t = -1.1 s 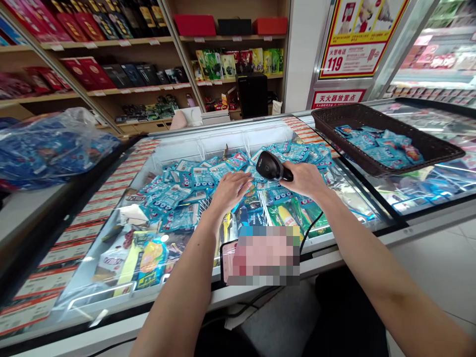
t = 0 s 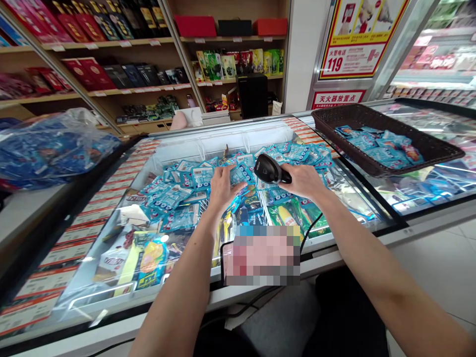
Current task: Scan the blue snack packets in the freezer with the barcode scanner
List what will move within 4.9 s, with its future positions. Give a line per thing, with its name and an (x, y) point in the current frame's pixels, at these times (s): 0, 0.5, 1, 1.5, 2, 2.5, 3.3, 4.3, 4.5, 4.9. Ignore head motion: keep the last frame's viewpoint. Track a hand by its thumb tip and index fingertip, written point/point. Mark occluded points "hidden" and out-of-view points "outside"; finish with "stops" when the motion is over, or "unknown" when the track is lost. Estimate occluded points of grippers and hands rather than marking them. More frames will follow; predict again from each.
blue snack packet: (239, 176) (227, 169) (225, 167) (222, 166) (224, 166) (224, 166) (224, 166) hidden hidden hidden
left hand: (246, 184)/(236, 166) (230, 173)/(221, 168) unknown

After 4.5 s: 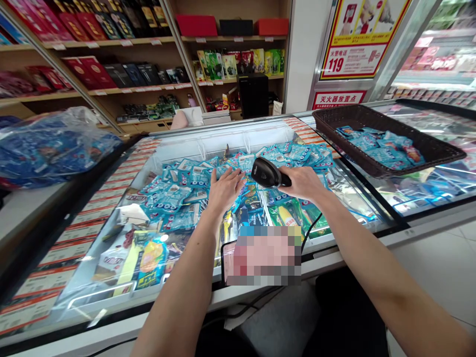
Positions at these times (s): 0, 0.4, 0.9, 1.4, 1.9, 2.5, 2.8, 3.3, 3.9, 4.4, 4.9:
black barcode scanner: (269, 173) (269, 174) (269, 173) (268, 174) (267, 175) (267, 175) (266, 175) (266, 175) (267, 173) (268, 168) (273, 159)
blue snack packet: hidden (241, 174) (240, 171) (231, 165) (233, 165) (233, 165) (234, 165) (234, 165) (234, 164) (236, 168) hidden
left hand: (244, 181)/(247, 174) (247, 182)/(238, 175) (246, 183)/(234, 170) (230, 175)/(221, 166) (232, 175)/(225, 165) (232, 175)/(225, 165) (232, 175)/(226, 165) (232, 175)/(225, 164) (231, 175)/(225, 165) (235, 178)/(226, 159) (247, 182)/(250, 175)
right hand: (281, 185)/(280, 175) (281, 185)/(280, 175) (281, 186)/(279, 175) (280, 186)/(280, 176) (280, 187)/(278, 177) (279, 187)/(277, 177) (278, 187)/(277, 177) (278, 187)/(277, 177) (279, 185)/(277, 175) (278, 181)/(277, 168) (282, 173)/(283, 161)

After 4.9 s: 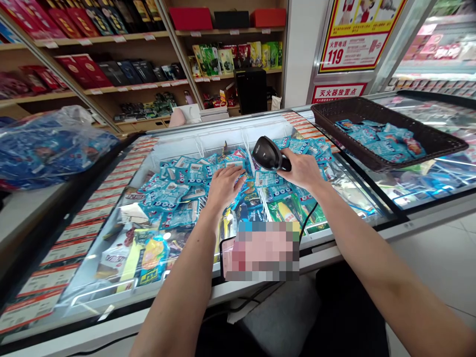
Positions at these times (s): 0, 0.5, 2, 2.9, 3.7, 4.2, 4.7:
black barcode scanner: (270, 155) (272, 154) (269, 158) (268, 160) (264, 165) stops
blue snack packet: hidden hidden (249, 175) (236, 164) (236, 162) hidden hidden
left hand: (244, 179)/(247, 171) (254, 189)/(261, 181) (252, 184)/(255, 178) (235, 171)/(230, 160) (234, 171)/(228, 159) unknown
right hand: (279, 168)/(280, 156) (280, 168)/(282, 156) (279, 171)/(280, 160) (278, 173)/(278, 160) (275, 178)/(274, 166) stops

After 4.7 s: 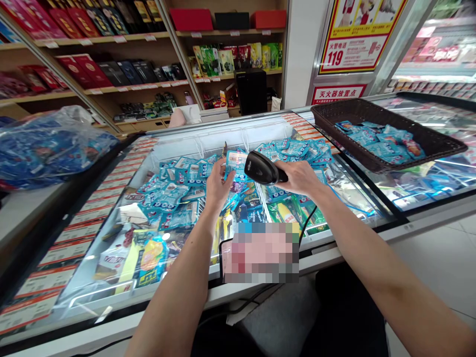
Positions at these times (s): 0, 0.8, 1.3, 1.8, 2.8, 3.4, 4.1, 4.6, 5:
black barcode scanner: (263, 169) (261, 171) (267, 164) (269, 161) (269, 161) (269, 160) (267, 162) (266, 165) (265, 167)
blue snack packet: hidden (235, 165) (222, 163) (218, 166) (218, 166) (218, 166) hidden hidden hidden
blue snack packet: hidden hidden hidden hidden (256, 182) (247, 177) (237, 163) stops

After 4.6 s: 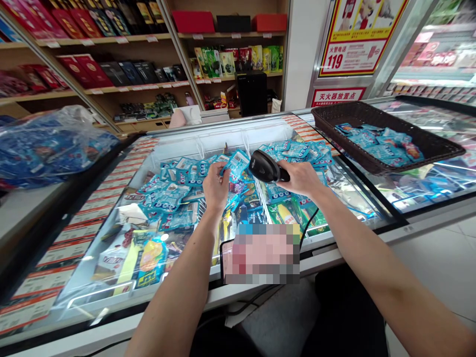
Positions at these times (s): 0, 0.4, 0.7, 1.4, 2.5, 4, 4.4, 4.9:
blue snack packet: (237, 165) (237, 165) (237, 165) (238, 165) (215, 171) stops
blue snack packet: hidden hidden hidden hidden hidden (254, 185) (253, 182) (241, 166)
left hand: (230, 172)/(226, 164) (230, 172)/(227, 165) (231, 172)/(227, 165) (231, 172)/(227, 165) (244, 180)/(246, 180) (263, 191)/(252, 180) (262, 188)/(251, 175) (244, 175)/(233, 167)

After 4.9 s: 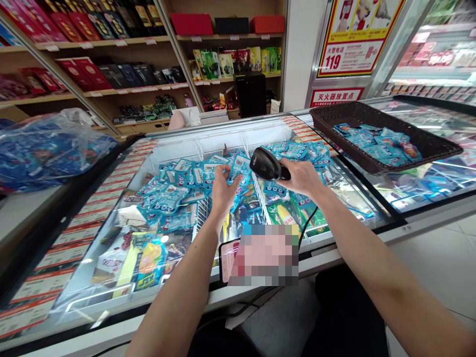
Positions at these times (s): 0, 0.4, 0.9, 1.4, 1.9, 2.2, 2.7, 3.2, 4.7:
black barcode scanner: (268, 165) (265, 170) (264, 172) (264, 172) (264, 174) (263, 174) (267, 167) (270, 163) (270, 163)
blue snack packet: (239, 168) (238, 167) (239, 167) (239, 167) (237, 167) (237, 167) (221, 167) (213, 168) (213, 168)
left hand: (243, 176)/(231, 169) (241, 176)/(231, 169) (242, 176)/(231, 169) (241, 176)/(231, 169) (239, 176)/(229, 169) (238, 175)/(229, 169) (227, 176)/(217, 163) (235, 179)/(234, 174) (263, 195)/(259, 181)

